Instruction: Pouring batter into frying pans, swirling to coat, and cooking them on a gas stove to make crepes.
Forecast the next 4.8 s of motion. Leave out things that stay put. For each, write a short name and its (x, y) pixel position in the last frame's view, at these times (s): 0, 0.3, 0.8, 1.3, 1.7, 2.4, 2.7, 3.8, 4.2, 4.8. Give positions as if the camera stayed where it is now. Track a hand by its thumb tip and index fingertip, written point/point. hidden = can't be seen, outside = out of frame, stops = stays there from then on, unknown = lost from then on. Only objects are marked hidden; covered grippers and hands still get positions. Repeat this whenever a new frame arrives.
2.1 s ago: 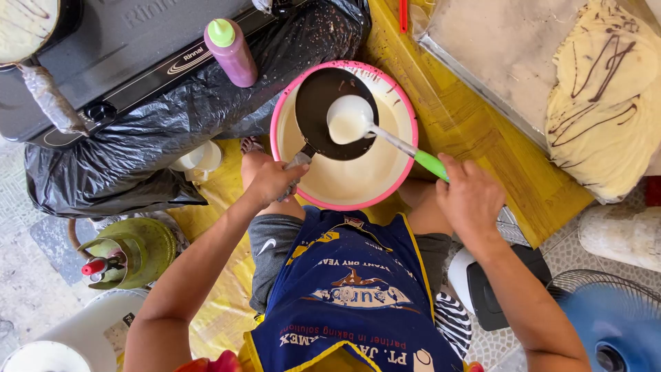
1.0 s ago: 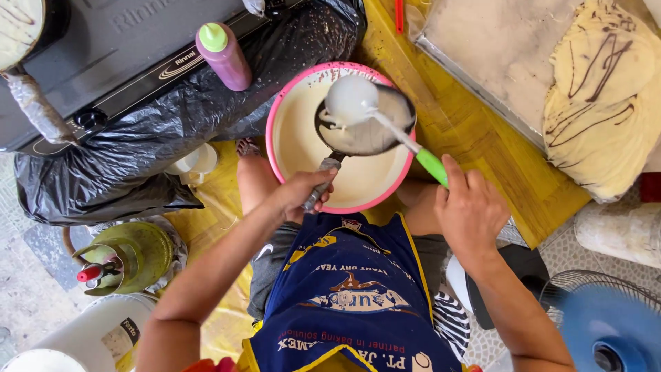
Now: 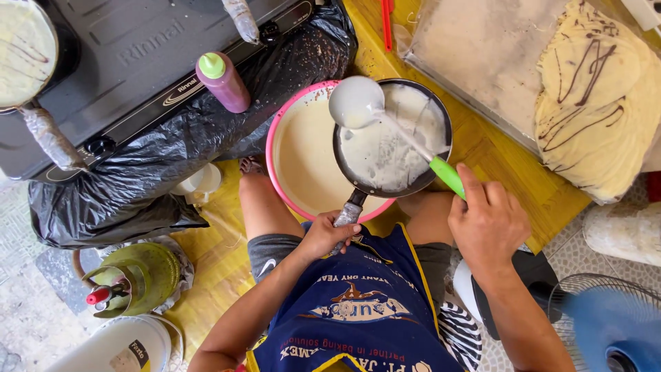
small black frying pan with wrapped handle: (393, 138) (384, 138) (339, 128) (341, 142) (345, 132) (333, 80) outside outside stops
small black frying pan with wrapped handle: (241, 19) (241, 19) (241, 19) (241, 19) (241, 19) outside outside (626, 61) outside (94, 161)
ladle with green handle: (398, 129) (419, 133) (417, 143) (386, 189) (387, 197) (406, 201) stops
left hand: (360, 229)/(352, 229) (348, 223)/(336, 224) (310, 199)/(291, 198) (282, 192)/(275, 195) (289, 188)/(284, 192) (322, 149)/(317, 166) (271, 12)/(279, 34) (318, 142)/(342, 157) (429, 151)/(420, 122) (197, 252)/(192, 254)
right hand: (472, 191)/(462, 168) (484, 205)/(481, 178) (460, 196)/(468, 176) (418, 219)/(407, 200) (400, 210)/(393, 196) outside outside (616, 159)/(642, 126) (520, 107)/(485, 116) (218, 111)/(244, 56)

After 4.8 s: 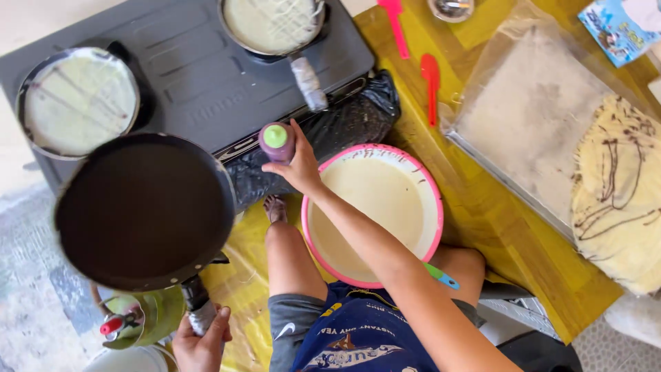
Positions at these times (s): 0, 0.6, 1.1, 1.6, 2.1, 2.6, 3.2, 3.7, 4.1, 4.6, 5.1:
small black frying pan with wrapped handle: (145, 212) (375, 227) (409, 238) (252, 188) (198, 206) (346, 214) (370, 205) (367, 192) (386, 177) (416, 232) (428, 227)
ladle with green handle: (439, 275) (439, 275) (439, 275) (439, 275) (430, 255) (421, 236) (431, 238) (440, 208) (436, 222) (439, 222) (453, 217)
purple squeeze bottle with green cap: (277, 144) (433, 269) (478, 303) (358, 178) (277, 146) stops
left hand: (226, 309)/(220, 310) (348, 297)/(341, 303) (378, 304)/(370, 311) (271, 289)/(267, 299) (247, 312)/(246, 321) (322, 279)/(301, 289) (335, 249)/(323, 261) (330, 240)/(330, 259) (368, 256)/(369, 264) (378, 265)/(367, 277) (376, 284)/(367, 291)
right hand: (263, 168)/(294, 120) (412, 288)/(419, 243) (447, 305)/(470, 279) (344, 193)/(360, 150) (325, 196)/(331, 177) (444, 250)/(444, 247) (484, 282)/(482, 259) (489, 260)/(487, 239) (497, 286)/(490, 265) (473, 275)/(479, 253) (488, 278)/(500, 257)

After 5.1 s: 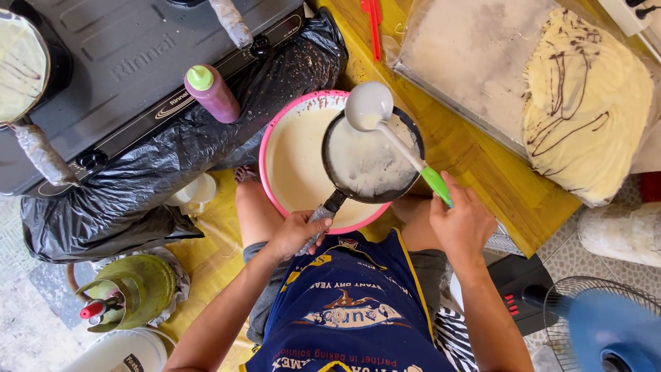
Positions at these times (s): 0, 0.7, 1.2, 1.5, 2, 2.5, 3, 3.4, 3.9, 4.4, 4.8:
small black frying pan with wrapped handle: (373, 154) (345, 153) (336, 150) (338, 142) (375, 139) (33, 41) (21, 108) stops
small black frying pan with wrapped handle: (19, 67) (19, 67) (19, 67) (19, 67) outside outside (412, 104) (603, 77) (596, 50) (144, 102) (96, 189)
ladle with green handle: (400, 143) (376, 197) (376, 209) (392, 213) stops
left hand: (333, 221)/(326, 230) (282, 211)/(271, 211) (278, 202)/(274, 198) (288, 205)/(278, 210) (315, 205)/(313, 206) (63, 136)/(76, 149) (31, 125)/(51, 136) unknown
right hand: (437, 196)/(445, 174) (404, 217)/(396, 208) (388, 219)/(385, 212) (351, 203)/(354, 187) (29, 137)/(39, 154) (230, 81)/(208, 79) (448, 206)/(422, 188) (570, 174)/(614, 148) (597, 135)/(635, 100) (271, 184)/(262, 209) (194, 111)/(220, 74)

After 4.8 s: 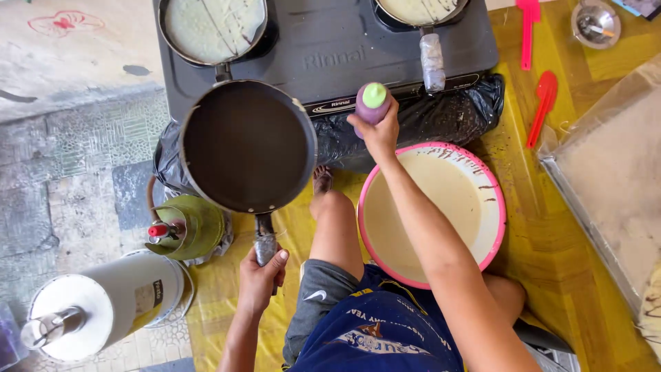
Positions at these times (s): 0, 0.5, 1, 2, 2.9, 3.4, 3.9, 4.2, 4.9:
small black frying pan with wrapped handle: (248, 147) (422, 224) (461, 237) (330, 125) outside outside (396, 164) (399, 195) (425, 207)
ladle with green handle: (465, 287) (465, 287) (465, 287) (465, 287) (465, 287) (465, 287) (465, 287) (465, 287) (494, 259)
purple squeeze bottle with green cap: (373, 106) (471, 263) (522, 323) hidden (377, 106) stops
red spatula: (542, 106) (542, 106) (542, 106) (554, 88) outside (522, 315) (534, 158) (565, 87) (555, 136)
left hand: (286, 251)/(280, 254) (379, 282)/(363, 299) (409, 293)/(394, 300) (340, 236)/(340, 234) outside outside (355, 261)/(355, 264) (358, 273)/(348, 286) (367, 257)/(344, 256)
right hand: (350, 116)/(386, 93) (448, 270)/(466, 238) (485, 317)/(510, 293) (528, 115)/(547, 106) outside outside (514, 189)/(524, 167) (537, 143)/(543, 105) (516, 287)/(518, 283)

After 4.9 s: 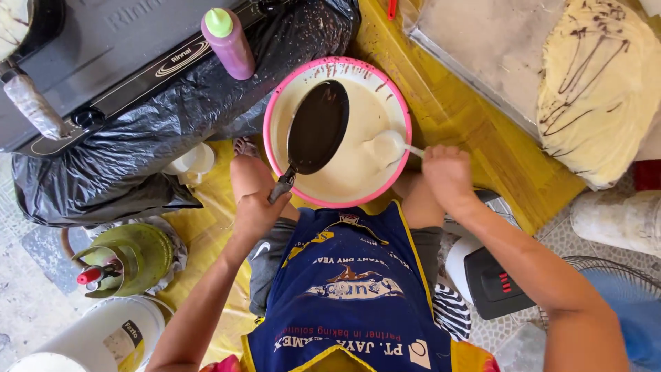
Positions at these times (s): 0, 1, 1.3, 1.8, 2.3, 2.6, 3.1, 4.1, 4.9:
small black frying pan with wrapped handle: (318, 126) (309, 99) (324, 88) (367, 132) (382, 128) (385, 120) (349, 113) (348, 112) outside
ladle with green handle: (406, 148) (382, 100) (378, 105) (400, 121) (432, 121) (433, 136) (430, 149) (381, 186) (402, 194)
left hand: (288, 199)/(269, 208) (284, 164)/(290, 184) (321, 175)/(326, 186) (340, 167)/(334, 185) (341, 190)/(334, 201) (344, 186)/(338, 198) (319, 182)/(303, 186) (292, 173)/(280, 168) (287, 15)/(294, 44)
right hand: (432, 164)/(433, 160) (441, 151)/(433, 125) (446, 160)/(433, 134) (441, 171)/(444, 146) (468, 182)/(476, 158) (472, 193)/(482, 172) (461, 199)/(470, 182) (386, 202)/(377, 182) outside

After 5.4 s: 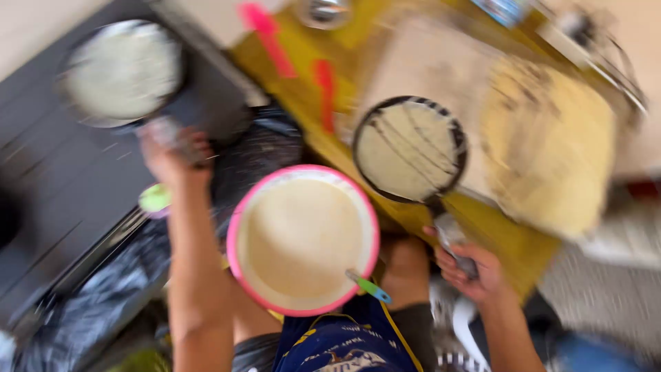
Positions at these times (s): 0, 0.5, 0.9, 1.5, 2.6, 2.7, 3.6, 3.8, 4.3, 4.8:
small black frying pan with wrapped handle: (410, 149) (553, 142) (532, 112) (10, 350) (322, 278) (317, 276) (35, 330) (169, 266) (262, 271) (274, 252)
small black frying pan with wrapped handle: (122, 72) (143, 94) (143, 94) (143, 94) (143, 94) (143, 94) (143, 94) (143, 94) hidden hidden
ladle with green handle: (369, 287) (369, 287) (369, 287) (369, 287) (369, 287) (369, 287) hidden hidden (359, 264) (369, 265)
purple squeeze bottle with green cap: (157, 200) (157, 200) (157, 200) (157, 200) (386, 298) (389, 334) (168, 204) stops
left hand: (144, 131)/(188, 132) (297, 251)/(326, 265) (378, 271)/(378, 250) outside (320, 342)/(312, 352) (317, 342)/(311, 351) outside (220, 363)/(215, 371) (268, 339)/(259, 353) (253, 314)/(233, 319)
right hand: (454, 251)/(426, 235) (547, 230)/(574, 207) (485, 210)/(492, 202) (175, 239)/(200, 178) (371, 313)/(390, 269) (367, 342)/(383, 292) (175, 242)/(192, 184) (313, 258)/(318, 235) (376, 261)/(378, 261) (417, 285)/(419, 265)

